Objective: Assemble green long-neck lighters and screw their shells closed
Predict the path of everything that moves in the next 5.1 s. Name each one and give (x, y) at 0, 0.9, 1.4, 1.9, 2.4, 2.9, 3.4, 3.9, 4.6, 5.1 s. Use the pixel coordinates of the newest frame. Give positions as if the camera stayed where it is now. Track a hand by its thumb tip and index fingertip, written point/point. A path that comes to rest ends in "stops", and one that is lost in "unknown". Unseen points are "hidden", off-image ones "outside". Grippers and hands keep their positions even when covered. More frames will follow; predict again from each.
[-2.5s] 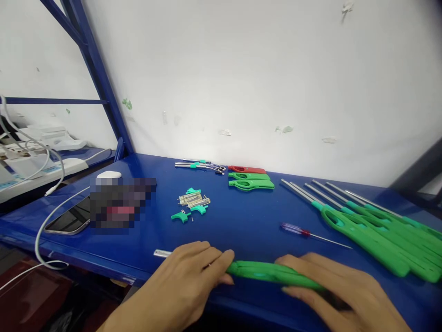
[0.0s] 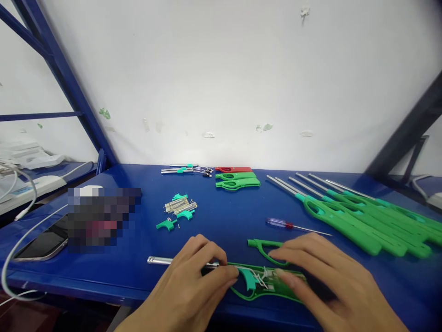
green lighter shell cover: (276, 251) (292, 243) stops
green lighter shell base: (273, 286) (271, 282) (270, 281) (268, 279) (271, 279) (275, 282) (276, 275) (273, 276) (263, 274) (264, 273)
teal lighter trigger: (248, 279) (248, 271) (247, 269) (197, 226) stops
clear lighter fuel tank: (278, 278) (275, 273) (274, 272) (275, 271) (275, 264) (275, 264) (279, 261) (274, 271) (275, 268) (279, 278)
metal lighter neck with wires: (169, 262) (178, 252) (183, 247) (196, 252) stops
left hand: (224, 270)/(238, 277) (239, 255)/(235, 266) (234, 255)/(237, 266) (183, 219)/(185, 225) (252, 261)/(261, 260) (242, 261)/(253, 272) (249, 261)/(257, 252) (243, 268)/(261, 273) (198, 228)/(201, 235) (232, 268)/(241, 244)
right hand: (280, 267)/(270, 258) (276, 275)/(260, 265) (277, 276)/(259, 260) (277, 275)/(264, 267) (279, 269)/(265, 259) (289, 263)/(272, 260) (293, 261)/(277, 257) (290, 283)/(272, 266) (292, 281)/(277, 268) (289, 295)/(285, 291)

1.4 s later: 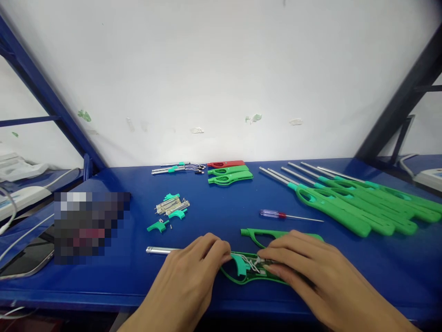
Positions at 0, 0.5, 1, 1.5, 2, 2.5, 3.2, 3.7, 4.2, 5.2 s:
green lighter shell base: (262, 274) (261, 272) (264, 272) (267, 275) (267, 268) (264, 270) (254, 269) stops
teal lighter trigger: (239, 265) (189, 225) stops
clear lighter fuel tank: (268, 264) (268, 263) (268, 256) (267, 257) (270, 253) (266, 264) (267, 261) (271, 270) (246, 255) (149, 214)
metal lighter neck with wires: (169, 251) (183, 254) stops
left hand: (226, 252)/(230, 262) (174, 220)/(177, 225) (244, 256)/(254, 254) (235, 256)/(247, 266) (241, 257)/(249, 247) (236, 264)/(253, 267) (188, 228)/(192, 235) (221, 267)/(231, 240) (217, 254)/(227, 250) (180, 242)/(185, 234)
right hand: (271, 267)/(253, 253) (270, 267)/(258, 260) (272, 261)/(258, 252) (281, 254)/(264, 253) (283, 253)/(268, 250) (280, 275)/(263, 259) (283, 273)/(269, 261) (281, 287)/(278, 282) (295, 295)/(287, 268) (263, 279)/(254, 250)

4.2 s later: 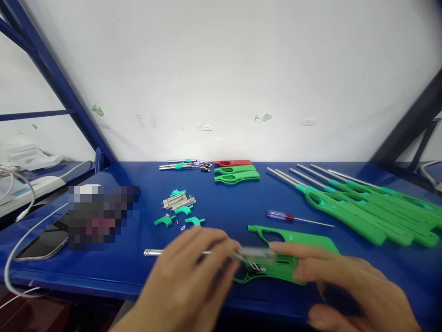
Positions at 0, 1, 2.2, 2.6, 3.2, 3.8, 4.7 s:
green lighter shell base: (266, 268) (262, 268) (263, 269) (260, 268) (257, 268) (257, 268) (246, 195)
clear lighter fuel tank: (254, 255) (157, 208) stops
metal lighter neck with wires: (159, 252) (159, 252) (187, 254) (195, 232) (189, 164) stops
left hand: (224, 251)/(235, 247) (187, 237)/(192, 230) (176, 267)/(224, 248) (174, 236)/(203, 224) (190, 168)/(188, 161) unknown
right hand: (304, 298)/(295, 270) (268, 280)/(260, 250) (267, 279)/(258, 255) (266, 277)/(257, 252) (269, 275)/(260, 252) (274, 280)/(261, 254) (256, 199)/(255, 193)

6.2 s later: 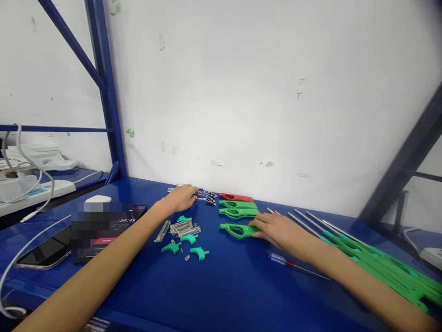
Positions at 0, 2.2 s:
green lighter shell cover: (247, 231) (244, 220)
right hand: (254, 240)/(250, 227) (297, 234)/(295, 224)

